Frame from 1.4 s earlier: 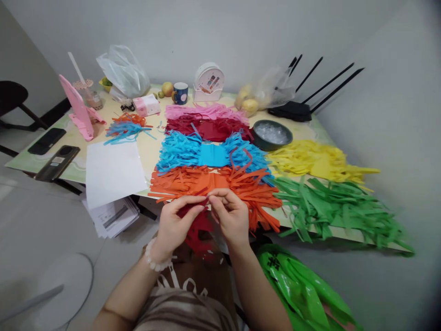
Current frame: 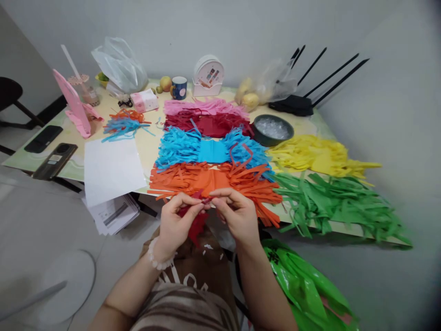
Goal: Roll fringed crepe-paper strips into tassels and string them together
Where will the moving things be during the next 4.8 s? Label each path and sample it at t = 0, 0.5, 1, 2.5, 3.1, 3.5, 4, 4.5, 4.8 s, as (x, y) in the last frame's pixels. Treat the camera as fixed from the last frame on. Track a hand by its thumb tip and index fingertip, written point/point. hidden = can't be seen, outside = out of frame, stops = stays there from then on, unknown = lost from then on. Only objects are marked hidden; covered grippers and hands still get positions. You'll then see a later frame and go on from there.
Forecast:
dark red crepe-paper tassel: (197, 219) (203, 220) (78, 172) (120, 126) stops
pink fringed crepe-paper strip: (205, 107) (205, 107) (205, 107) (205, 107) (210, 104) (210, 103) (210, 95) (154, 77) (130, 31)
left hand: (202, 203)/(200, 206) (206, 201)/(203, 203) (71, 146)/(69, 142) (208, 101)/(208, 105) (208, 109)/(205, 109) (208, 109)/(205, 108) (203, 84)/(205, 83) (141, 51)/(140, 56) (121, 30)/(122, 31)
right hand: (209, 200)/(207, 199) (214, 194)/(213, 197) (208, 195)/(203, 191) (213, 111)/(215, 109) (212, 111)/(214, 110) (211, 109)/(214, 108) (198, 111)/(200, 108) unknown

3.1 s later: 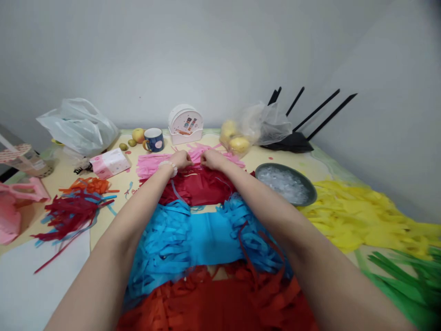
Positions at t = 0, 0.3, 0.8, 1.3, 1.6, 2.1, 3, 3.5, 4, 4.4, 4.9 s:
pink fringed crepe-paper strip: (195, 157) (195, 157) (194, 151) (121, 140) (38, 115) outside hidden hidden hidden hidden hidden
left hand: (193, 165)/(190, 163) (193, 164)/(191, 161) (183, 142)/(184, 139) (96, 118)/(97, 123) outside/(5, 120) outside unknown
right hand: (199, 166)/(201, 163) (198, 164)/(201, 162) (182, 169)/(184, 164) unknown

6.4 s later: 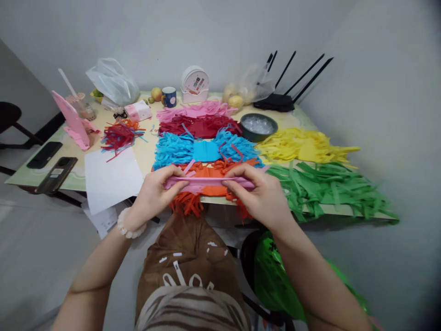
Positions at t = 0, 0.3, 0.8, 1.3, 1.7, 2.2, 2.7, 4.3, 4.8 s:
pink fringed crepe-paper strip: (205, 181) (203, 184) (201, 182) (201, 186) (202, 186) (204, 183) (205, 198) (228, 179) (243, 208)
left hand: (187, 182)/(185, 180) (187, 182)/(186, 181) (181, 181)/(181, 184) (188, 186)/(182, 182) (189, 187)/(185, 188) (186, 189)/(193, 188) (196, 196)/(203, 199) (211, 178)/(219, 168) (231, 214)/(235, 227)
right hand: (224, 180)/(225, 181) (222, 184)/(223, 182) (223, 186)/(221, 186) (220, 188)/(215, 185) (219, 187)/(218, 186) (221, 185)/(220, 184) (225, 202)/(209, 208) (216, 179)/(212, 178) (262, 118)/(264, 119)

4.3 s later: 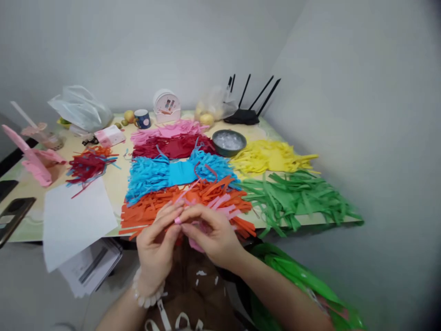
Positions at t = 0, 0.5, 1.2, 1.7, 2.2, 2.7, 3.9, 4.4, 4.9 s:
pink fringed crepe-paper strip: (193, 225) (218, 247) (202, 257) (184, 251) (174, 249) (174, 265) (182, 259) (184, 260) (173, 269)
left hand: (177, 223)/(182, 212) (205, 259)/(212, 273) (205, 258)/(205, 261) (180, 227)/(181, 228) (172, 234)/(173, 236) (169, 245)/(173, 246) (177, 245)/(179, 242) (180, 247)/(178, 243) (158, 252)/(161, 256)
right hand: (179, 229)/(174, 227) (231, 139)/(234, 140) (228, 147)/(230, 144) (205, 164)/(204, 163) (176, 233)/(178, 231) (173, 238)/(173, 240) (178, 235)/(179, 238) (178, 237)/(178, 244) (176, 233)/(177, 241)

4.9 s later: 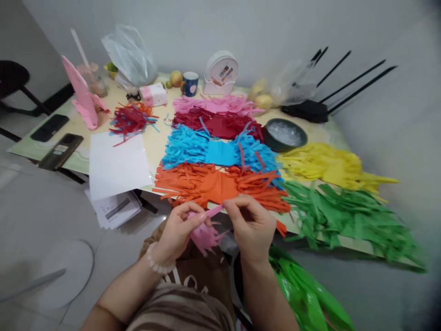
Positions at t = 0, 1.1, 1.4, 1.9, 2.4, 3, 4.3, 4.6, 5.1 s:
pink fringed crepe-paper strip: (205, 232) (126, 122) stops
yellow fringed crepe-paper strip: (332, 168) (332, 168) (332, 168) (332, 168) (351, 152) (357, 146) (214, 180) (220, 194) (236, 196)
right hand: (225, 201)/(223, 210) (361, 176)/(353, 172) (334, 169)/(338, 164) (337, 168)/(341, 164) (346, 164)/(351, 160) (319, 162)/(325, 158) (246, 186)/(225, 176) (274, 204)/(247, 191) (290, 201)/(264, 191)

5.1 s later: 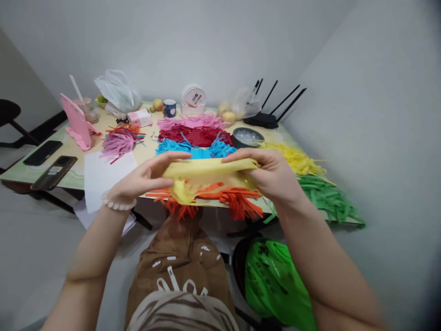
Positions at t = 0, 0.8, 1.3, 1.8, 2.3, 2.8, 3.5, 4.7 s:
yellow fringed crepe-paper strip: (207, 173) (218, 180) (211, 183) (210, 183) (209, 185) (206, 185) (207, 187) (204, 191)
left hand: (178, 179)/(189, 161) (211, 178)/(199, 182) (205, 184)/(190, 181) (202, 180)/(187, 187) (184, 183)/(191, 183) (192, 184)/(185, 190) (193, 183)/(194, 183) (194, 189)/(198, 186)
right hand: (241, 171)/(222, 166) (252, 178)/(229, 177) (226, 180)/(226, 178) (225, 183)/(234, 187) (233, 184)/(229, 189) (228, 187)/(228, 194) (228, 185)/(223, 183) (223, 189)/(218, 186)

